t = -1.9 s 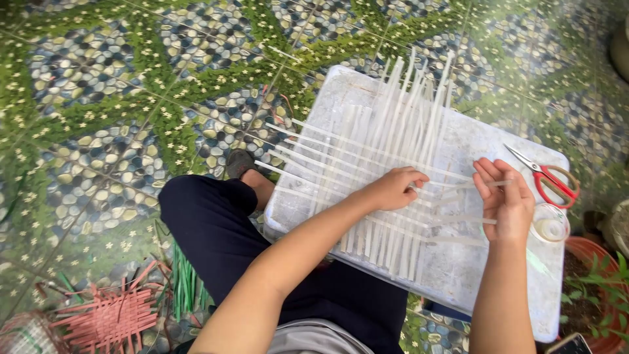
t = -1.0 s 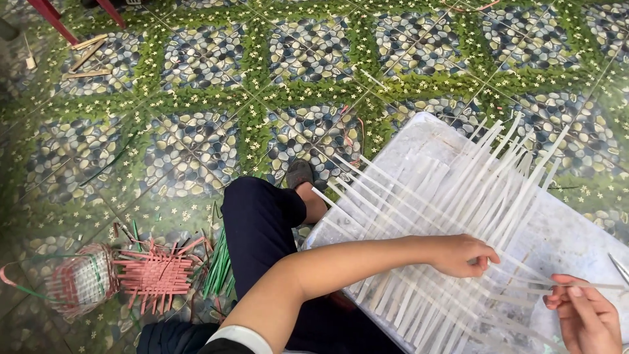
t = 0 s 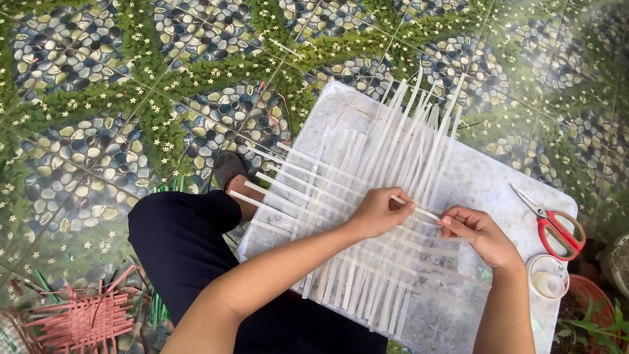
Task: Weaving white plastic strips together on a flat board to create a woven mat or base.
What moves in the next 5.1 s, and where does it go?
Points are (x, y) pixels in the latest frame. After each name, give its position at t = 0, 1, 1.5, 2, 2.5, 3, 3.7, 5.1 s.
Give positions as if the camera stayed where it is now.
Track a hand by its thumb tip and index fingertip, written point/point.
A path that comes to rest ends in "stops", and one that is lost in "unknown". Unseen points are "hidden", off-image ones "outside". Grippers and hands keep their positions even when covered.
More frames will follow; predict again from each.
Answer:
long white plastic strip: (359, 187) (356, 189) (359, 190) (362, 191) (361, 192) (357, 192) (351, 196) (342, 206)
left hand: (411, 210)/(410, 210) (400, 200)/(404, 201) (400, 204)/(402, 204) (405, 206)/(401, 205) (406, 210)/(400, 211) (404, 215)/(403, 212) (390, 210)/(390, 213) (379, 217)/(379, 216)
right hand: (445, 220)/(440, 227) (435, 225)/(431, 226) (436, 226)/(432, 227) (437, 225)/(433, 226) (437, 225)/(434, 227) (430, 225)/(432, 227) (428, 229)/(428, 225) (412, 237)/(420, 240)

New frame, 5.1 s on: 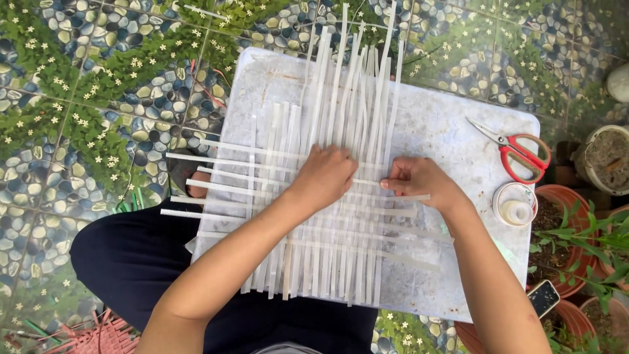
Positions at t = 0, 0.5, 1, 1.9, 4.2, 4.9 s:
left hand: (345, 176)/(346, 174) (352, 185)/(349, 183) (349, 185)/(349, 182) (350, 186)/(350, 185) (430, 284)/(454, 283) (369, 223)/(366, 184)

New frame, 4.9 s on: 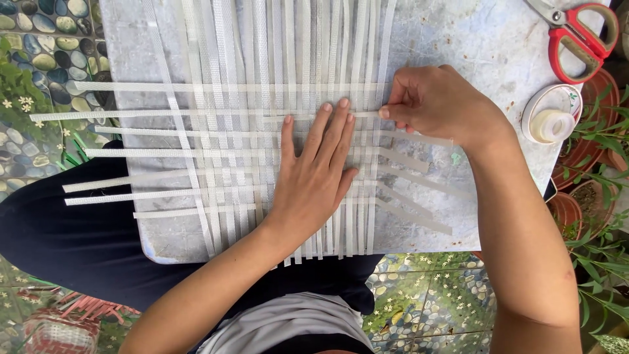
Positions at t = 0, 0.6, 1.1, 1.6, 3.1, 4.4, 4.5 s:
long white plastic strip: (255, 113) (261, 117) (257, 134) (244, 131) stops
white plastic strip: (270, 88) (270, 88) (283, 105) (271, 108) (278, 95) (258, 103) (256, 105)
left hand: (358, 170)/(348, 115) (357, 176)/(349, 118) (335, 169)/(302, 97) (334, 160)/(333, 109) (353, 143)/(379, 108) (360, 117)/(374, 68) (360, 117)/(374, 68)
right hand: (384, 115)/(398, 118) (384, 118)/(399, 120) (441, 98)/(442, 104) (447, 102)/(428, 79) (436, 93)/(432, 70) (464, 79)/(443, 73) (492, 79)/(433, 71)

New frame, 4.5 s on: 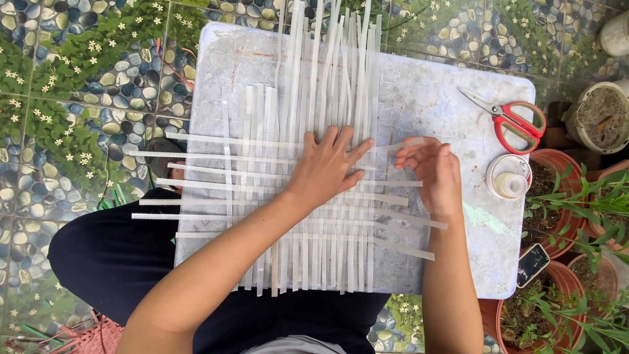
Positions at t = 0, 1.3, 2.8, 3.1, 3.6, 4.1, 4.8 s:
left hand: (360, 169)/(370, 137) (361, 167)/(351, 133) (348, 152)/(346, 155) (346, 152)/(344, 156) (353, 154)/(348, 155) (355, 155)/(348, 148) (353, 154)/(347, 145)
right hand: (439, 144)/(407, 141) (372, 159)/(377, 158) (380, 155)/(386, 159) stops

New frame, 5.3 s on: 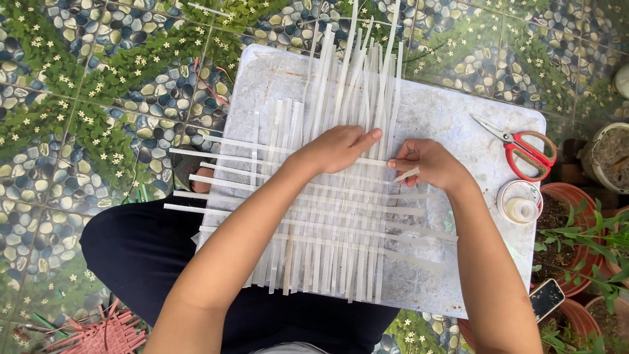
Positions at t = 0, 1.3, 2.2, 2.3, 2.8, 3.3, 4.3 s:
woven mat of white plastic strips: (326, 187) (326, 187) (323, 178) (326, 177) (351, 179) (343, 178) (342, 178)
white plastic strip: (319, 155) (312, 150) (344, 148) stops
left hand: (375, 130)/(356, 156) (353, 162)/(381, 154) (346, 221)/(346, 175) (350, 219)/(348, 175) (351, 207)/(359, 173) (313, 200)/(308, 169) (327, 205)/(312, 166)
right hand: (390, 167)/(397, 168) (416, 141)/(410, 151) (505, 186)/(450, 149) (522, 213)/(465, 160) (343, 199)/(362, 165) (353, 182)/(380, 157) (367, 159)/(387, 132)

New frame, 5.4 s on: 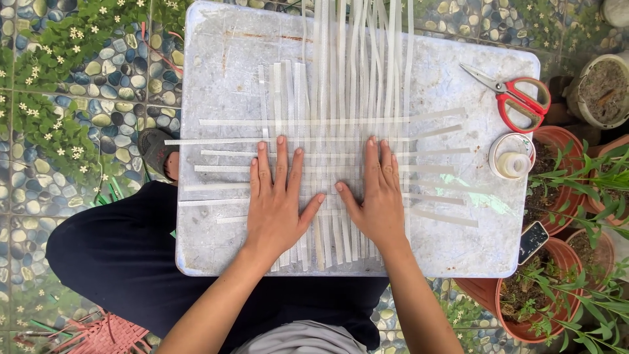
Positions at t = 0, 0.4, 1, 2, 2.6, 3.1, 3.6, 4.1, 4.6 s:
right hand: (337, 182)/(368, 142) (338, 182)/(365, 143) (332, 195)/(355, 157) (261, 217)/(261, 197) (262, 216)/(256, 179) (271, 204)/(266, 155) (258, 202)/(264, 150) (257, 213)/(263, 176) (267, 215)/(262, 181)

